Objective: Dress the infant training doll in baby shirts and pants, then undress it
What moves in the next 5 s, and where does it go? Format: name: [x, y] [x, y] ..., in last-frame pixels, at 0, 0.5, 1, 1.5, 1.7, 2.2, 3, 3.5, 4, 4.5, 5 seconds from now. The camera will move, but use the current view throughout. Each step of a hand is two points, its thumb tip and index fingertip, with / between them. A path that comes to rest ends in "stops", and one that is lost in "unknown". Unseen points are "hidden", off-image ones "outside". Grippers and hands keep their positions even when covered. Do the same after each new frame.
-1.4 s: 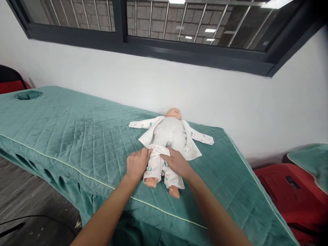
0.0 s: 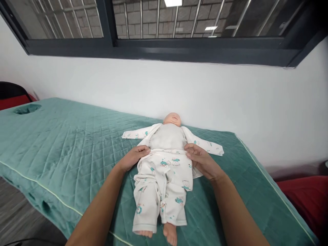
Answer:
left hand: [151, 150]/[148, 155] [149, 159]/[149, 156] [152, 150]/[149, 152] [159, 154]/[157, 153] [159, 154]/[156, 155] [151, 149]/[148, 151] [149, 156]/[155, 156] [152, 155]/[154, 153] [151, 155]/[153, 154] [151, 149]/[149, 151] [151, 147]/[150, 143]
right hand: [187, 152]/[186, 148] [188, 167]/[190, 163] [187, 161]/[188, 160] [187, 156]/[185, 156] [182, 155]/[180, 154] [182, 160]/[184, 160] [183, 162]/[185, 160] [184, 158]/[190, 157] [184, 161]/[186, 156] [184, 155]/[184, 156] [185, 157]/[185, 158]

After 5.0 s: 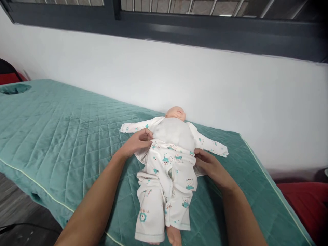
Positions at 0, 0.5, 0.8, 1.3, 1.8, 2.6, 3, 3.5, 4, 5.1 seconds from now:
left hand: [153, 143]/[152, 139] [161, 142]/[161, 144] [160, 131]/[159, 135] [156, 136]/[155, 136] [155, 141]/[152, 141] [153, 148]/[154, 142] [150, 145]/[152, 142] [153, 145]/[155, 142] [153, 144]/[156, 142] [151, 143]/[153, 142]
right hand: [191, 157]/[190, 158] [186, 157]/[190, 156] [187, 145]/[192, 150] [190, 142]/[192, 145] [190, 151]/[192, 150] [190, 154]/[190, 153] [190, 154]/[190, 153] [190, 150]/[192, 151] [190, 148]/[190, 149] [191, 148]/[192, 148]

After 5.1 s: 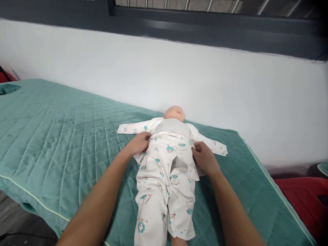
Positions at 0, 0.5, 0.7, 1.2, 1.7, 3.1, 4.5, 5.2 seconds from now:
left hand: [150, 144]/[152, 143] [155, 146]/[155, 146] [157, 145]/[159, 146] [158, 144]/[163, 140] [157, 144]/[162, 142] [159, 142]/[164, 133] unknown
right hand: [191, 148]/[192, 148] [188, 151]/[184, 147] [188, 150]/[183, 143] [190, 146]/[186, 142] [190, 148]/[187, 146] [189, 146]/[186, 145] [186, 150]/[184, 144] [188, 149]/[187, 148]

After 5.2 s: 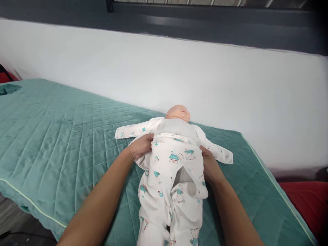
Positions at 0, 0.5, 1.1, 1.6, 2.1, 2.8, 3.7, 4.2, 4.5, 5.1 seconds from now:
white printed baby pants: [172, 184] [171, 184] [171, 183] [168, 183] [170, 176] [169, 176] [169, 182] [163, 202] [163, 209] [162, 220]
left hand: [160, 148]/[166, 144] [160, 146]/[165, 143] [157, 133]/[158, 133] [167, 141]/[163, 141] [168, 128]/[165, 130] [162, 128]/[161, 130] [155, 137]/[161, 129] outside/[140, 239] outside/[142, 245] outside

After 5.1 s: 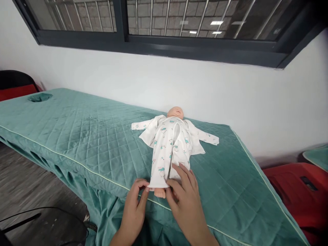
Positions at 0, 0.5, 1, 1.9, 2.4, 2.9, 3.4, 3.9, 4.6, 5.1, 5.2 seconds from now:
white printed baby pants: [171, 150] [172, 148] [174, 150] [172, 154] [175, 156] stops
white printed baby shirt: [193, 135] [193, 135] [193, 135] [193, 135] [193, 135] [197, 137] [197, 138] [197, 139] [197, 138] [176, 138] [175, 139]
left hand: [148, 186]/[151, 186] [166, 184]/[172, 179] [172, 181]/[175, 186] [157, 151]/[162, 149] [161, 152]/[166, 147] [155, 155]/[162, 155] [159, 158]/[166, 153] [149, 145]/[151, 143] [161, 133]/[159, 136] [164, 131]/[166, 128] [168, 126]/[169, 123]
right hand: [169, 187]/[163, 183] [186, 189]/[187, 179] [191, 188]/[188, 190] [189, 158]/[183, 155] [194, 162]/[190, 164] [194, 168]/[188, 166] [196, 163]/[191, 164] [205, 161]/[202, 159] [213, 146]/[210, 146] [199, 133]/[198, 136] [196, 128]/[196, 130]

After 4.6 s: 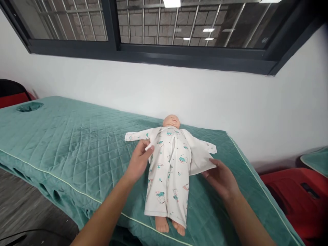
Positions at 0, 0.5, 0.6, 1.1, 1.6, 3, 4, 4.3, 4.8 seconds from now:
white printed baby shirt: [193, 148] [170, 147] [170, 147] [171, 150] [172, 150] [170, 152] [169, 150] stops
left hand: [153, 147]/[151, 149] [157, 142]/[159, 139] [161, 137]/[163, 133] [169, 126]/[172, 126] [172, 124]/[174, 126] [174, 129]/[176, 121] [171, 128]/[171, 131] [170, 137]/[169, 138] [175, 135]/[174, 137]
right hand: [209, 157]/[206, 158] [194, 143]/[193, 147] [191, 138]/[191, 140] [175, 125]/[178, 127] [176, 126]/[176, 128] [171, 133]/[174, 128] [173, 137]/[177, 138] [174, 140]/[176, 138] [178, 135]/[177, 136]

